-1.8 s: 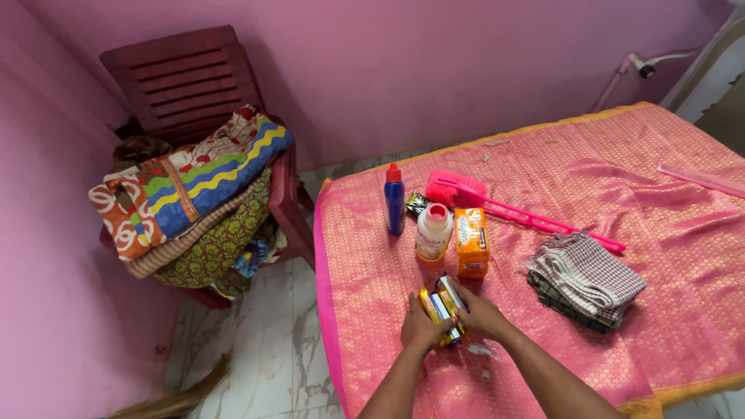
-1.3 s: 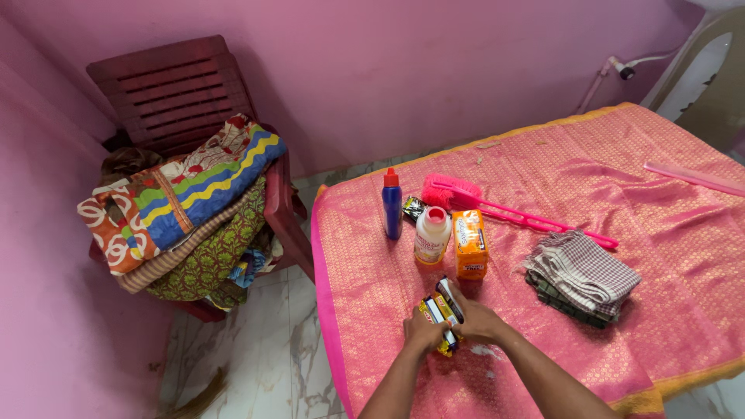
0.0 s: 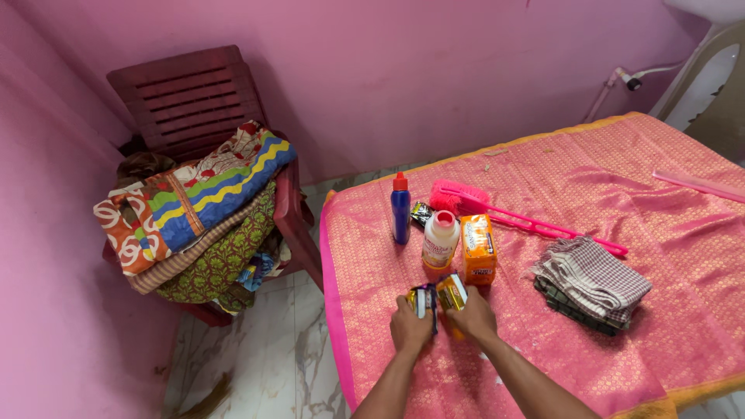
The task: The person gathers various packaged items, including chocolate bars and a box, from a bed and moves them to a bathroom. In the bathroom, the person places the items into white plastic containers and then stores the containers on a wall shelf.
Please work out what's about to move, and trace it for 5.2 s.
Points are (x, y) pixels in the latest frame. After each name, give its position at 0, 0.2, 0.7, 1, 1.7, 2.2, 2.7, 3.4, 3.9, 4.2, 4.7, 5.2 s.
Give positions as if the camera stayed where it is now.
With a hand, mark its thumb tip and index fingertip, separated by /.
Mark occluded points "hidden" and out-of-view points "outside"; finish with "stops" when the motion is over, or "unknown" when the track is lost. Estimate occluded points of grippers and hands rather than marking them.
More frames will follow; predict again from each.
stack of yellow and blue wrapped bars: (436, 298) (431, 291) (429, 310) (428, 311) (410, 314) (410, 301) (400, 270) (398, 246) (400, 242) stops
left hand: (430, 311)/(408, 302) (423, 301)/(402, 292) (421, 318)/(402, 304) (407, 319)/(393, 306) (400, 297)/(421, 295) (411, 288)/(417, 283) (409, 264)/(385, 267) (411, 239)/(378, 254) (413, 236)/(377, 250) stops
right hand: (449, 314)/(465, 296) (443, 305)/(461, 285) (441, 324)/(454, 303) (451, 299)/(458, 277) (420, 280)/(415, 290) (416, 273)/(408, 278) (446, 195)/(444, 189) (426, 216)/(421, 201) (422, 218)/(417, 202) (424, 223)/(415, 201) (425, 196)/(420, 189) (425, 200)/(420, 195)

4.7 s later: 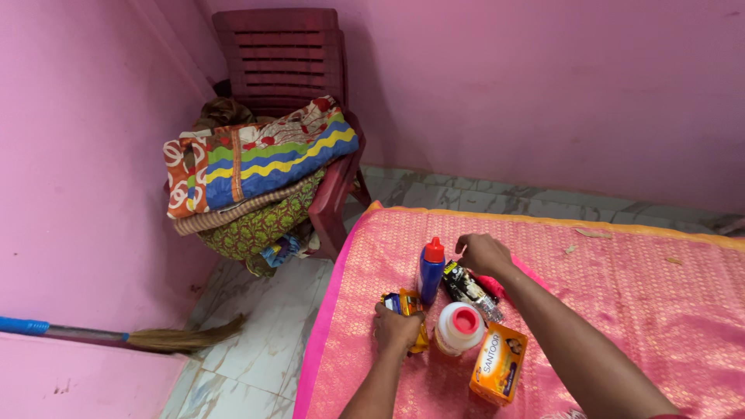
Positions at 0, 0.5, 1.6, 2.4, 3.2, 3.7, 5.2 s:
strip of black and silver sachets: (467, 289) (467, 285) (493, 299) (514, 290) (523, 294) (495, 286) (488, 302)
right hand: (464, 265)/(463, 253) (462, 269)/(460, 259) (477, 290)/(461, 259) (475, 325)/(454, 298) (473, 309)/(468, 303) (478, 250)/(475, 239) (485, 273)/(482, 262)

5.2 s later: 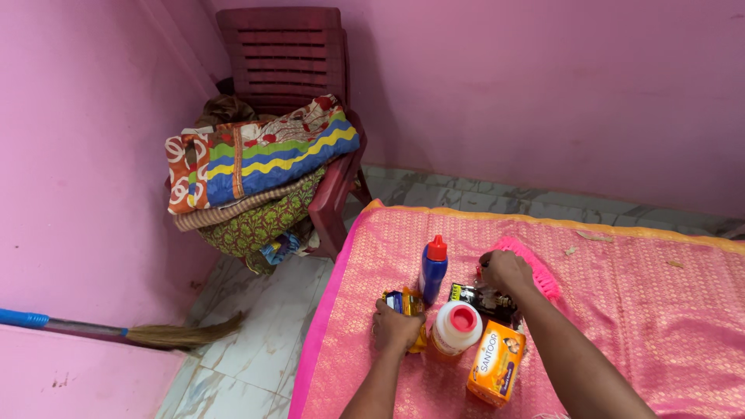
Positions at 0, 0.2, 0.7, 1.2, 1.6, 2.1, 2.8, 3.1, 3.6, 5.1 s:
stack of yellow and blue wrapped bars: (405, 310) (406, 310) (406, 310) (407, 310) (405, 313) (373, 307) (149, 336) outside hidden hidden
strip of black and silver sachets: (487, 301) (479, 298) (484, 302) (497, 305) (500, 273) (534, 210) (136, 207) outside hidden hidden
left hand: (425, 318)/(379, 304) (425, 317)/(380, 303) (426, 318)/(380, 303) (427, 317)/(381, 304) (420, 317)/(379, 304) (384, 300)/(358, 293) (136, 326)/(147, 293) outside unknown
right hand: (483, 272)/(481, 261) (471, 285)/(482, 267) (481, 274)/(481, 273) (490, 265)/(493, 250) (508, 226)/(513, 226) (542, 146)/(551, 144) outside outside unknown

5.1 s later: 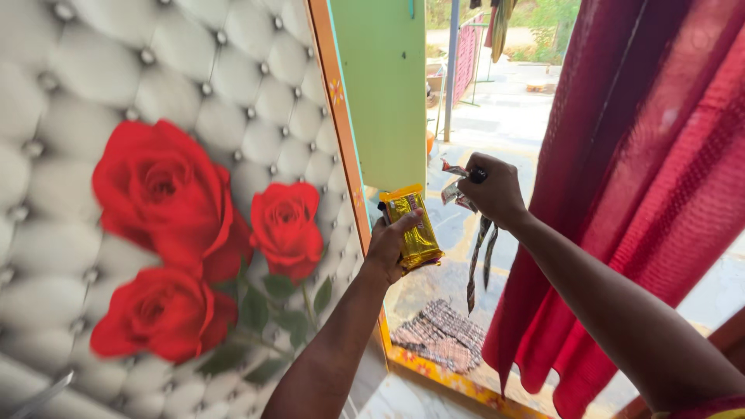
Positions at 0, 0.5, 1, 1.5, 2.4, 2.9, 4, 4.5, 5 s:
stack of yellow and blue wrapped bars: (411, 227) (424, 150) (438, 112) (432, 85) (371, 79) (333, 81) (267, 71) (245, 62) (219, 65)
strip of black and silver sachets: (483, 230) (472, 159) (477, 113) (471, 90) (398, 78) (357, 67) (288, 64) (265, 56) (244, 64)
left hand: (418, 213)/(417, 210) (430, 134)/(430, 135) (442, 101)/(441, 103) (435, 73)/(434, 75) (372, 71)/(373, 72) (334, 73)/(333, 77) (266, 66)/(265, 68) (245, 57)/(244, 60) (218, 59)/(218, 64)
right hand: (464, 179)/(470, 177) (461, 119)/(467, 117) (466, 82)/(470, 80) (462, 66)/(466, 64) (388, 60)/(389, 58) (344, 54)/(344, 52) (277, 53)/(278, 51) (255, 45)/(256, 44) (231, 53)/(232, 52)

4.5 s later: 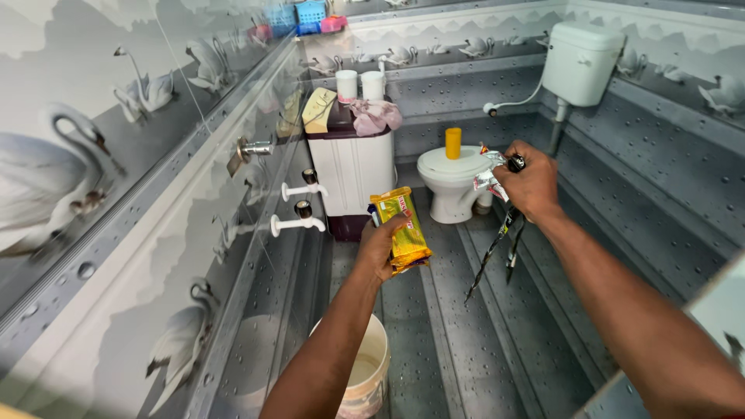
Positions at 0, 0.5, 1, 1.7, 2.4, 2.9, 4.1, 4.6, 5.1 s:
stack of yellow and blue wrapped bars: (399, 229) (391, 157) (376, 106) (355, 83) (334, 82) (327, 89) (333, 106) stops
strip of black and silver sachets: (508, 222) (462, 158) (428, 83) (397, 41) (362, 27) (340, 34) (343, 85) (344, 78) (349, 60)
left hand: (409, 215)/(409, 211) (395, 142)/(397, 149) (379, 95)/(381, 102) (357, 71)/(358, 79) (336, 71)/(333, 78) (328, 77)/(325, 86) (337, 93)/(325, 105) (342, 99)/(321, 104) (350, 91)/(333, 89)
right hand: (500, 169)/(507, 166) (458, 127)/(464, 123) (430, 71)/(434, 69) (393, 35)/(395, 35) (356, 24)/(359, 22) (340, 31)/(343, 31) (334, 85)/(333, 90) (338, 89)/(337, 89) (348, 69)/(345, 72)

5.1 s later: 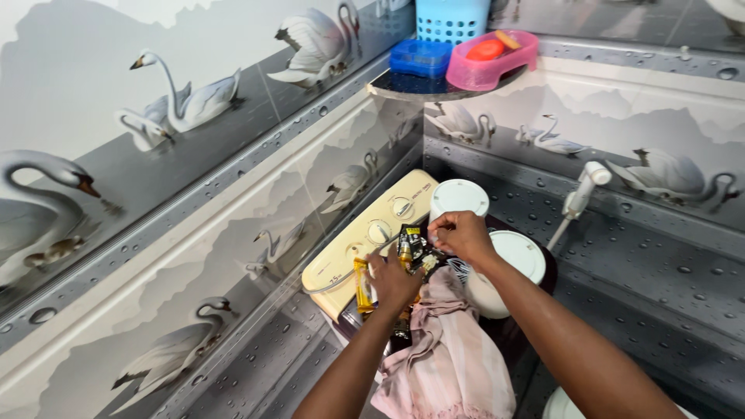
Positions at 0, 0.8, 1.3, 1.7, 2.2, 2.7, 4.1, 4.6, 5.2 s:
strip of black and silver sachets: (417, 250) (418, 257) (418, 257) (418, 257) (418, 257) (418, 257) (385, 245) (385, 211) (390, 167)
round white container lid: (513, 257) (500, 255) (505, 233) (469, 206) (383, 227) (354, 234) (344, 238) stops
left hand: (425, 272)/(390, 244) (511, 311)/(473, 252) (506, 310)/(466, 253) (452, 270)/(444, 251) (367, 252)/(354, 243) (341, 256)/(329, 247) (406, 304)/(400, 266) (409, 285)/(387, 246) (410, 213)/(411, 212)
right hand: (435, 231)/(429, 229) (475, 289)/(479, 231) (484, 251)/(486, 203) (461, 207)/(453, 169) (398, 204)/(384, 198) (380, 229)/(386, 218) (407, 233)/(416, 223) (402, 142)/(411, 144) (413, 51)/(418, 48)

